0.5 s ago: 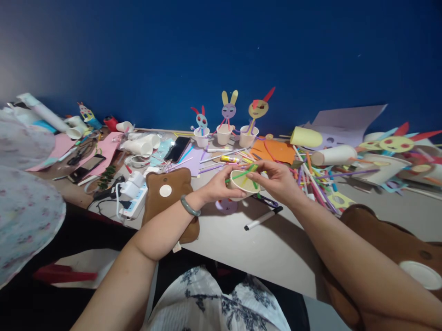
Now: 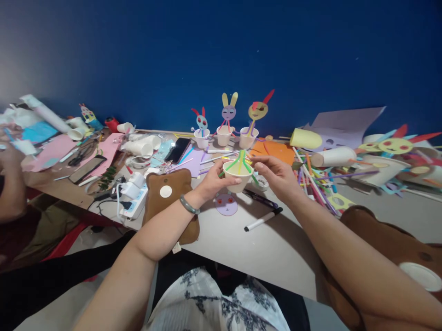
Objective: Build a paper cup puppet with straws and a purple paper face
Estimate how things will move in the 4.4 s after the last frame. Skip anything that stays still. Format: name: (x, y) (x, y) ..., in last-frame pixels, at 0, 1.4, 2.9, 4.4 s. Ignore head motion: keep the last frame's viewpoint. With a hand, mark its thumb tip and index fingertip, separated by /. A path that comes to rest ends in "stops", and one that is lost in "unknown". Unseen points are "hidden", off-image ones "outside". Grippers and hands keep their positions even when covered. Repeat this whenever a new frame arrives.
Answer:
white paper cup with green and yellow straws: (238, 175) (226, 161) (243, 177) (248, 185)
left hand: (243, 180)/(236, 162) (220, 153)/(220, 149) (250, 192)/(243, 167) (234, 185)/(228, 188)
right hand: (253, 163)/(249, 160) (242, 173)/(242, 171) (246, 173)/(245, 164) (243, 180)/(240, 180)

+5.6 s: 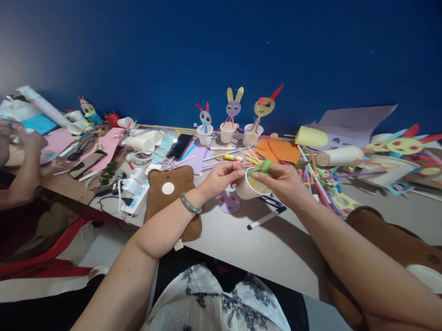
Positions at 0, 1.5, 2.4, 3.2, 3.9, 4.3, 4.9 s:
white paper cup with green and yellow straws: (252, 185) (257, 178) (238, 165) (241, 171) (239, 170) (244, 175) (238, 167)
left hand: (250, 170)/(239, 178) (251, 185)/(246, 162) (243, 171)/(231, 151) (245, 176)/(237, 155) (241, 166)/(235, 149) (250, 177)/(245, 157) (244, 174)/(234, 152)
right hand: (250, 174)/(246, 171) (256, 166)/(253, 164) (254, 165)/(255, 165) (256, 172)/(253, 173) (257, 166)/(255, 161) (261, 162)/(265, 168) (257, 163)/(255, 161)

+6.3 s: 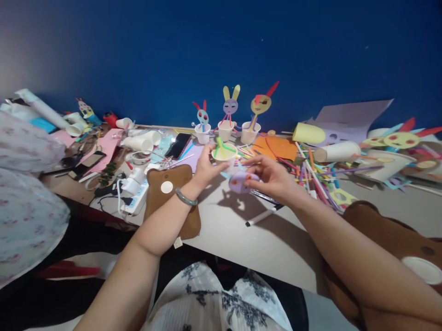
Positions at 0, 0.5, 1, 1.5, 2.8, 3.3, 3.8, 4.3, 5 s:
white paper cup with green and yellow straws: (224, 155) (237, 167) (229, 162) (228, 161) (240, 183) (239, 185) (242, 185) (242, 187) (239, 190)
purple paper face with light blue ears: (240, 181) (265, 155) (258, 166) (228, 197) (231, 199) stops
left hand: (230, 162)/(218, 146) (239, 177)/(233, 157) (243, 179)/(222, 142) (235, 170)/(226, 147) (244, 171)/(240, 170) (243, 170)/(245, 166) (245, 170)/(242, 169) stops
right hand: (243, 182)/(244, 166) (263, 155)/(276, 141) (259, 170)/(259, 170) (238, 201)/(234, 205) (242, 170)/(242, 165) (241, 169)/(245, 168) (244, 173)/(244, 168) (243, 171)/(249, 172) (240, 171)/(249, 173)

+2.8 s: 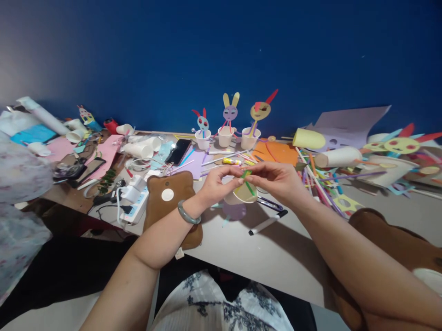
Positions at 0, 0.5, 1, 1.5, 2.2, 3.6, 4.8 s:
white paper cup with green and yellow straws: (242, 191) (241, 193) (244, 193) (244, 196) (241, 198) (237, 199) (238, 196)
left hand: (246, 179)/(242, 177) (245, 178)/(247, 173) (247, 178)/(244, 177) (247, 180)/(243, 177) (246, 178)/(244, 178) (246, 179)/(242, 177) (241, 171)/(241, 172)
right hand: (244, 178)/(244, 172) (243, 177)/(247, 176) (247, 181)/(246, 176) (245, 179)/(251, 180) (242, 179)/(251, 181) (241, 181)/(247, 181) (242, 175)/(246, 173)

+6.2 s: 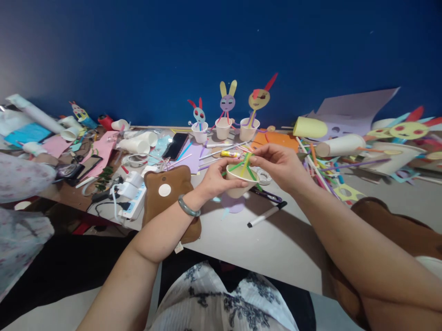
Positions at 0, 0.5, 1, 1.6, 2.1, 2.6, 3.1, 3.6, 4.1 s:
white paper cup with green and yellow straws: (240, 178) (239, 174) (235, 176) (239, 175) (238, 176) (223, 157) (217, 150) (215, 149) (219, 151)
black utility knife: (267, 195) (267, 195) (267, 195) (267, 195) (267, 195) (267, 195) (257, 189) (255, 174) (253, 167)
left hand: (250, 185)/(241, 162) (249, 183)/(240, 162) (242, 172)/(238, 162) (244, 185)/(241, 160) (244, 182)/(239, 161) (224, 153)/(218, 148) (210, 144)/(209, 141) (206, 141)/(207, 139) (209, 142)/(212, 143)
right hand: (246, 159)/(251, 157) (241, 162)/(246, 161) (239, 162)/(241, 160) (243, 161)/(243, 161) (241, 160)/(241, 157) (257, 173)/(260, 174) (268, 191)/(263, 189) (254, 176)/(256, 177) (243, 171)/(246, 164)

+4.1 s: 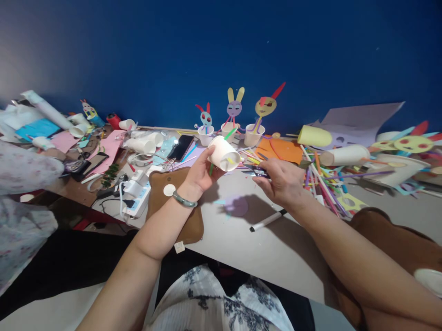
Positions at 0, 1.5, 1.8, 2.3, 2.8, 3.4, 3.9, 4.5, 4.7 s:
white paper cup with green and yellow straws: (224, 154) (234, 163) (235, 163) (230, 161) (235, 172) (234, 176) (234, 174) (237, 175) (237, 176)
black utility knife: (260, 172) (251, 175) (251, 174) (252, 167) (251, 187) (254, 188) (266, 197) hidden hidden
left hand: (216, 145)/(218, 146) (228, 153)/(228, 154) (228, 154)/(228, 153) (230, 155)/(226, 152) (239, 181)/(236, 162) (236, 185)/(235, 167) (244, 181)/(236, 162) (242, 166)/(242, 157) (241, 165)/(241, 160)
right hand: (249, 175)/(251, 169) (245, 178)/(251, 180) (249, 177)/(253, 179) (252, 167)/(255, 167) (252, 187)/(254, 188) (259, 188)/(261, 185) (260, 185)/(262, 184) (234, 185)/(235, 161) (233, 183)/(234, 159)

